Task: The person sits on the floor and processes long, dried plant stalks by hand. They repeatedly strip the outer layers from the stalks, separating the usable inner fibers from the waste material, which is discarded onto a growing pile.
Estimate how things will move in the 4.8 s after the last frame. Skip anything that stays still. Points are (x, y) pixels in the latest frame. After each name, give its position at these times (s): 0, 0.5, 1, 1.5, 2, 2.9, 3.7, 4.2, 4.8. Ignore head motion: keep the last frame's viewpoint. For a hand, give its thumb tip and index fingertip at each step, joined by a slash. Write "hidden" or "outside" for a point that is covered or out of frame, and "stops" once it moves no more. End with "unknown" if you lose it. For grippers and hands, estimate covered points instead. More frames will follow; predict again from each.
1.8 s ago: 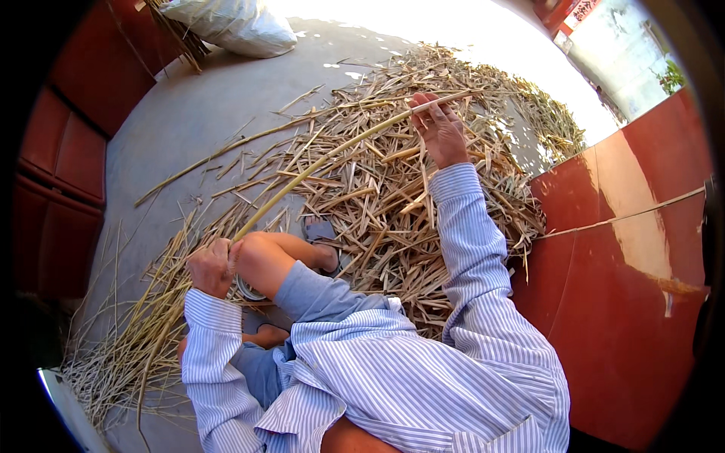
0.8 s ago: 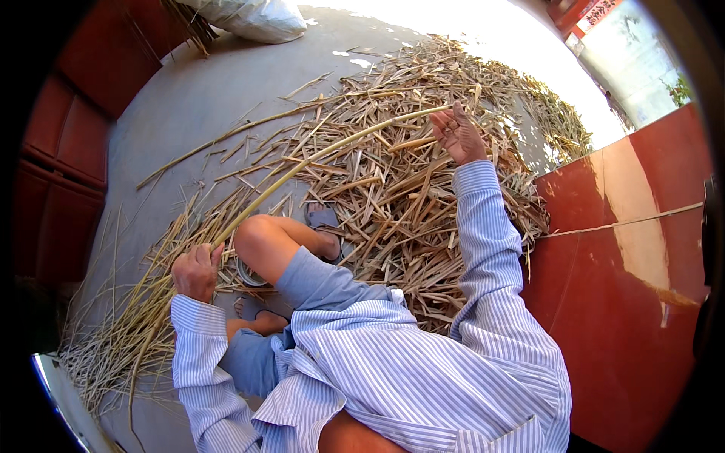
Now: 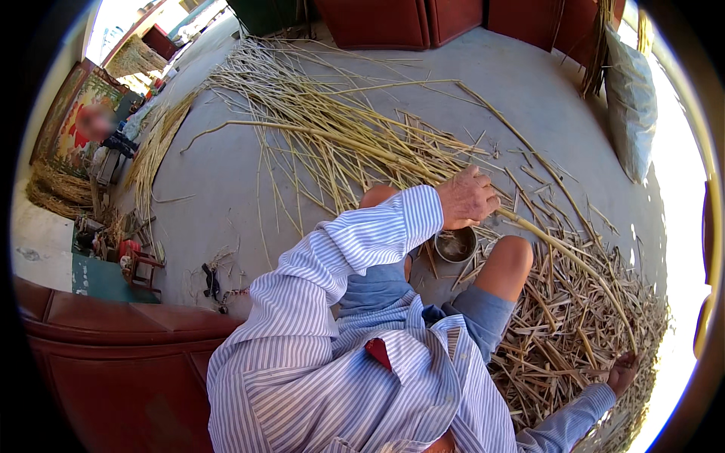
long yellow-green stalk: (481, 202) (442, 158) (430, 87) (375, 139) (397, 124) hidden hidden hidden hidden
thin pale dried stalk: hidden hidden hidden hidden hidden (526, 237) (521, 205) (506, 190) (485, 159)
left hand: (472, 222)/(491, 199) (370, 136)/(377, 126) (343, 61)/(351, 48) (426, 159)/(425, 157) (465, 201)/(463, 199) (460, 222)/(471, 206) (502, 200)/(510, 183) (494, 180)/(495, 172) (529, 206)/(528, 196)
right hand: (636, 357)/(633, 353) (635, 379)/(632, 374) (604, 349)/(602, 347) (525, 178)/(525, 177) (492, 151)/(487, 152) (527, 244)/(527, 239) (536, 225)/(541, 220) (568, 225)/(561, 223) (550, 198)/(544, 198)

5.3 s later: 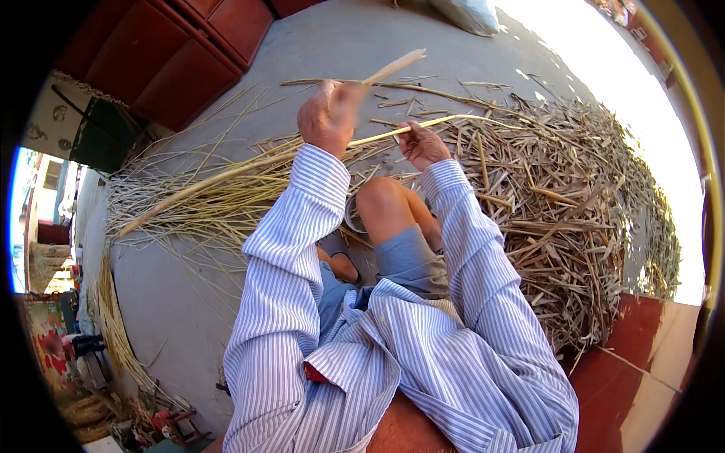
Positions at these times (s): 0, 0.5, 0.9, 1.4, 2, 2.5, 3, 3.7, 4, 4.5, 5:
thin pale dried stalk: (353, 144) (367, 140) (372, 139) (371, 147) (356, 153) (352, 151) (359, 156) (331, 175) (323, 185) (316, 180) (349, 164)
left hand: (372, 96)/(364, 100) (363, 144)/(352, 143) (361, 153)/(348, 151) (277, 183)/(271, 180) (349, 160)/(340, 159) (326, 160)/(319, 159) (338, 164)/(331, 161) (279, 209)/(272, 206) (313, 199)/(307, 196) (270, 224)/(265, 223) (335, 180)/(330, 178)
right hand: (413, 121)/(405, 124) (405, 121)/(397, 124) (405, 122)/(397, 122) (468, 123)/(461, 126) (427, 134)/(421, 138) (492, 153)/(482, 160) (414, 140)/(407, 142) (395, 141)/(392, 140) (341, 163)/(340, 159) (441, 91)/(436, 96) (387, 133)/(383, 124)

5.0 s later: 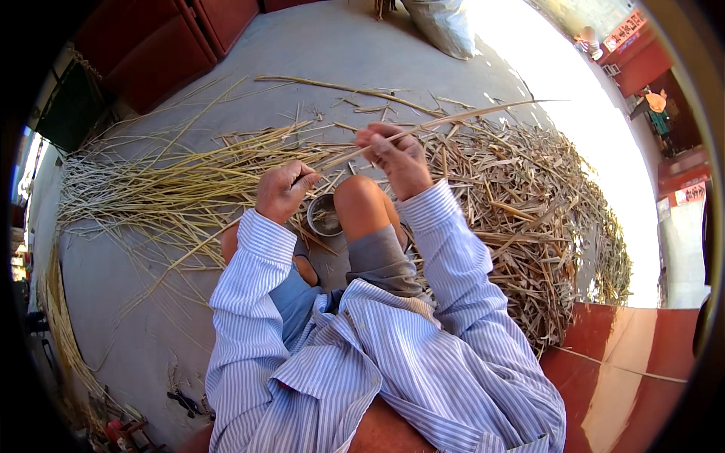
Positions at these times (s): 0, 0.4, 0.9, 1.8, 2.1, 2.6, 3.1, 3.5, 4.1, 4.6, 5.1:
thin pale dried stalk: (334, 162) (346, 153) (357, 156) (393, 163) (400, 168) (391, 168) (400, 177) (391, 194) (397, 202) (436, 188) (429, 195)
left hand: (317, 177)/(311, 175) (308, 177)/(297, 175) (341, 172)/(334, 169) (349, 181)/(342, 179) (364, 186)/(356, 183) (361, 182)/(353, 180) (350, 199)/(342, 196) (317, 218)/(309, 215) (348, 218)/(346, 208) (428, 197)/(422, 191) (423, 202)/(414, 199)
right hand: (378, 135)/(373, 126) (397, 125)/(393, 132) (453, 132)/(447, 137) (457, 138)/(449, 147) (453, 147)/(458, 162) (530, 163)/(520, 164) (469, 149)/(462, 153) (535, 149)/(531, 154) (506, 152)/(501, 150) (496, 163)/(487, 159) (561, 172)/(554, 173)

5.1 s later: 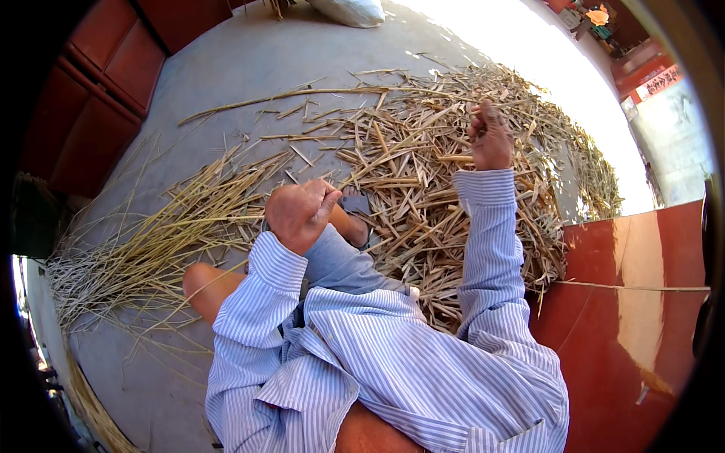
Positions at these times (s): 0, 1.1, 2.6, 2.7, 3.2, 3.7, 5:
thin pale dried stalk: (344, 185) (239, 258) hidden hidden hidden hidden hidden
thick long dried stalk: (324, 92) (324, 92) (324, 92) (324, 92) (324, 92) (296, 78) (155, 124)
left hand: (337, 195)/(328, 196) (209, 294)/(206, 279) (272, 228)/(270, 216) (264, 218)/(262, 203) (250, 204)/(249, 189) (242, 217)/(245, 217) (160, 161)/(150, 144)
right hand: (489, 104)/(482, 108) (468, 123)/(461, 126) (363, 155)/(365, 157) (360, 148)/(363, 149) (327, 110)/(327, 100) (333, 103)/(333, 93) (444, 117)/(442, 107)

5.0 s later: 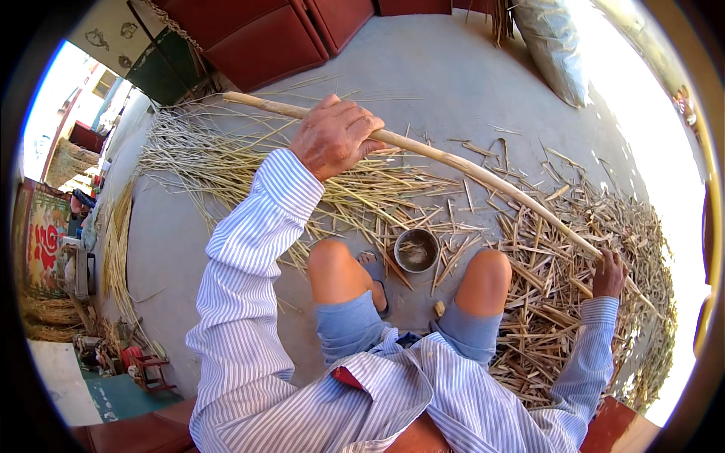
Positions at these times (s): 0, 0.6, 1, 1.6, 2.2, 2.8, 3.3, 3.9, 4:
thick long dried stalk: (459, 163) (543, 252) (549, 268) (518, 235) (533, 253) (543, 273) (533, 270) (532, 258) (543, 253)
left hand: (377, 146)/(378, 124) (416, 192)/(410, 171) (429, 203)/(385, 183) (443, 206)/(439, 185) (474, 208)/(460, 169) (486, 236)/(450, 222) (456, 236)/(433, 216) (469, 218)/(467, 215) (483, 207)/(481, 207)
right hand: (601, 259)/(605, 250) (526, 209)/(510, 205) (521, 229)/(507, 220) (588, 264)/(579, 254) (544, 233)/(541, 227) (546, 252)/(542, 245) (601, 283)/(594, 271) (584, 266)/(578, 263) (588, 262)/(581, 262)

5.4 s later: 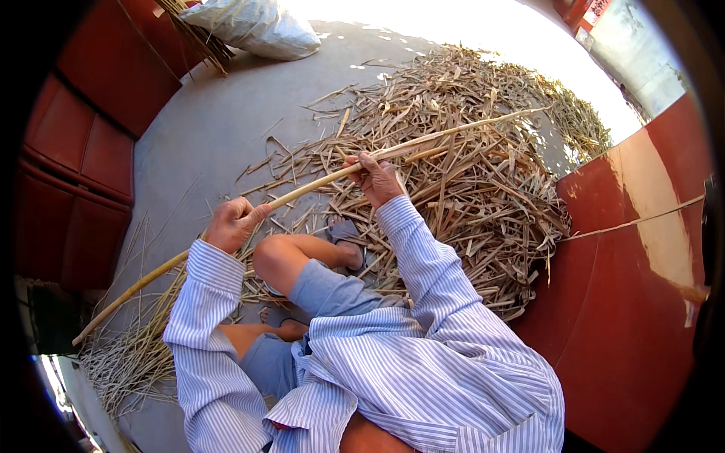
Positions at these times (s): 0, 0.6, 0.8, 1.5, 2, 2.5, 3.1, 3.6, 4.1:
thick long dried stalk: (323, 181) (311, 189) (299, 190) (316, 200) (292, 194) (309, 203) (295, 215) (296, 192) (321, 189)
left hand: (268, 209)/(252, 220) (223, 249)/(205, 251) (189, 258)/(174, 262) (254, 246)/(239, 258) (233, 244)/(217, 246) (199, 288)/(186, 299) (180, 332)/(167, 338) (264, 229)/(249, 241) (256, 247)/(241, 263)
right hand: (366, 154)/(360, 155) (432, 129)/(422, 133) (440, 126)/(430, 129) (389, 149)/(382, 148) (376, 161)/(370, 164) (430, 138)/(415, 135) (412, 132)/(409, 140) (367, 145)/(360, 152) (436, 126)/(427, 118)

